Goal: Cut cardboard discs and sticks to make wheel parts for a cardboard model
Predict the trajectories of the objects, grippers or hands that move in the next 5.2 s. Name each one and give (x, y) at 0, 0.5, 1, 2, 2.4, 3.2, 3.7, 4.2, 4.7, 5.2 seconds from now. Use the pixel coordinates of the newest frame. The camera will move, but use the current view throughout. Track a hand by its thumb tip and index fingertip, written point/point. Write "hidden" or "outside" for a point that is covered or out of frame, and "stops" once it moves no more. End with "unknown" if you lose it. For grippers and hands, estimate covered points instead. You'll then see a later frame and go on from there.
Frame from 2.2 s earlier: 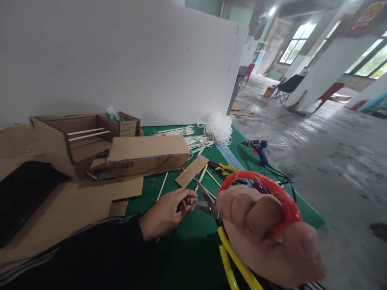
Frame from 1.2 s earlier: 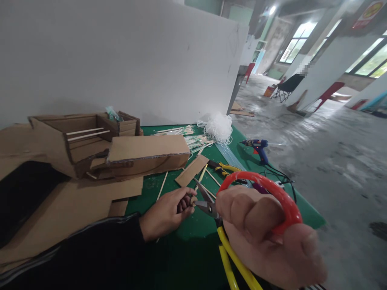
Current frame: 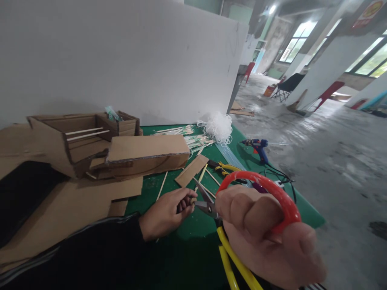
right hand: (296, 226)/(256, 244) (295, 226)/(261, 248) (292, 220)/(257, 241) (290, 220)/(259, 247) (287, 221)/(257, 245) (294, 226)/(261, 249) (286, 223)/(258, 246) (292, 218)/(258, 245) (309, 233)/(263, 249) (308, 232)/(262, 248)

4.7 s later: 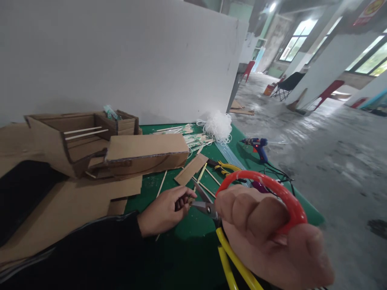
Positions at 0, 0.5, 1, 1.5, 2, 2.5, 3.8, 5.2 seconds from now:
right hand: (313, 233)/(264, 248) (312, 232)/(263, 248) (304, 226)/(258, 245) (306, 229)/(263, 246) (307, 236)/(268, 247) (303, 230)/(266, 243) (296, 236)/(257, 250) (297, 233)/(258, 248)

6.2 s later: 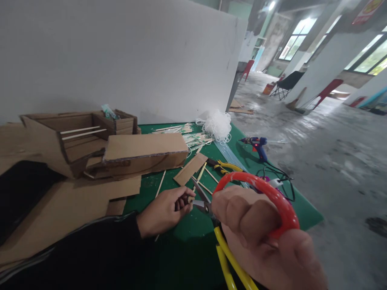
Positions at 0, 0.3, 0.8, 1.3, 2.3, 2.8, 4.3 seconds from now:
red and yellow scissors: (214, 211) (214, 211) (214, 211) (214, 211) (213, 211) (213, 212) (222, 201)

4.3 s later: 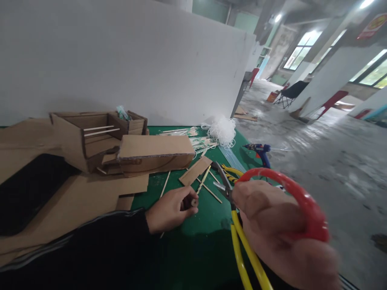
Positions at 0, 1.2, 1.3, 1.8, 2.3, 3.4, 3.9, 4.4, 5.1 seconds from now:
red and yellow scissors: (233, 198) (215, 221) (215, 221) (215, 212) (208, 215) (211, 222) stops
small cardboard disc: (194, 202) (194, 203) (194, 202) (187, 185) (186, 185) (183, 178) (185, 180) (186, 180) (189, 180)
short wooden stick: hidden hidden hidden (174, 213) (174, 213) hidden (188, 183) (189, 181) (192, 180)
left hand: (198, 209)/(196, 204) (196, 210)/(196, 204) (197, 209)/(197, 204) (191, 189)/(191, 183) (190, 190)/(192, 183) (189, 181)/(188, 174) (191, 182)/(187, 176) (192, 183)/(186, 182) (189, 183)/(188, 182)
right hand: (328, 254)/(261, 241) outside/(184, 277) outside/(190, 279) (197, 282)/(214, 269) (186, 261)/(201, 255) (175, 228)/(176, 223) (194, 186)/(192, 185) (192, 184)/(193, 188) (194, 182)/(197, 189)

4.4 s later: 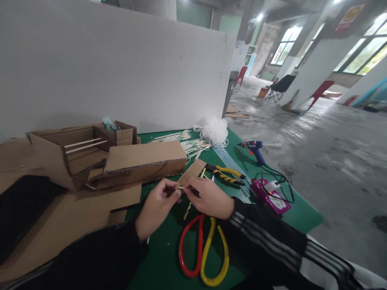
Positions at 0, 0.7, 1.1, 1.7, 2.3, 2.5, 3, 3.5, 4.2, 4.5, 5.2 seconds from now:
small cardboard disc: (178, 188) (182, 187) (183, 191) (178, 189) (183, 191) (183, 192) (180, 190) (185, 191) stops
short wooden stick: (183, 188) (186, 186) (186, 186) (187, 187) (192, 190) (190, 191) (190, 185) (179, 193) (188, 189) (188, 189) (180, 191)
right hand: (186, 190)/(186, 194) (187, 188)/(190, 195) (188, 191)/(189, 197) (192, 189)/(189, 182) (192, 194)/(190, 197) (190, 194)/(189, 197) (198, 183)/(194, 188) (195, 191)/(197, 198) (193, 191)/(197, 198) stops

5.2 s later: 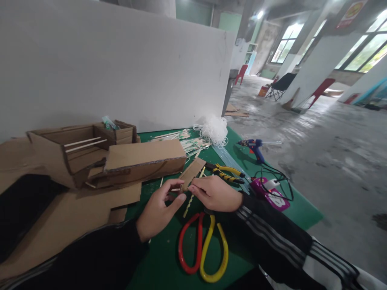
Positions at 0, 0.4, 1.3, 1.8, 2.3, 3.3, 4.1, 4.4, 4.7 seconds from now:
small cardboard disc: (183, 189) (185, 193) (172, 180) (171, 185) (172, 186) (172, 185) stops
short wooden stick: (179, 189) (180, 193) (178, 202) (178, 211) hidden hidden hidden hidden hidden
small cardboard strip: (190, 172) (190, 172) (190, 172) (180, 174) (180, 169) (180, 161) (180, 170) stops
left hand: (184, 193)/(184, 183) (186, 196)/(186, 188) (174, 184)/(172, 174) (171, 187)/(172, 180) (174, 187)/(171, 186) (173, 186)/(169, 185) (169, 183)/(169, 180) stops
right hand: (190, 189)/(195, 196) (188, 193)/(186, 193) (186, 201)/(183, 198) (189, 182)/(181, 172) (187, 183)/(180, 172) (187, 181)/(182, 167) (186, 186)/(180, 172) stops

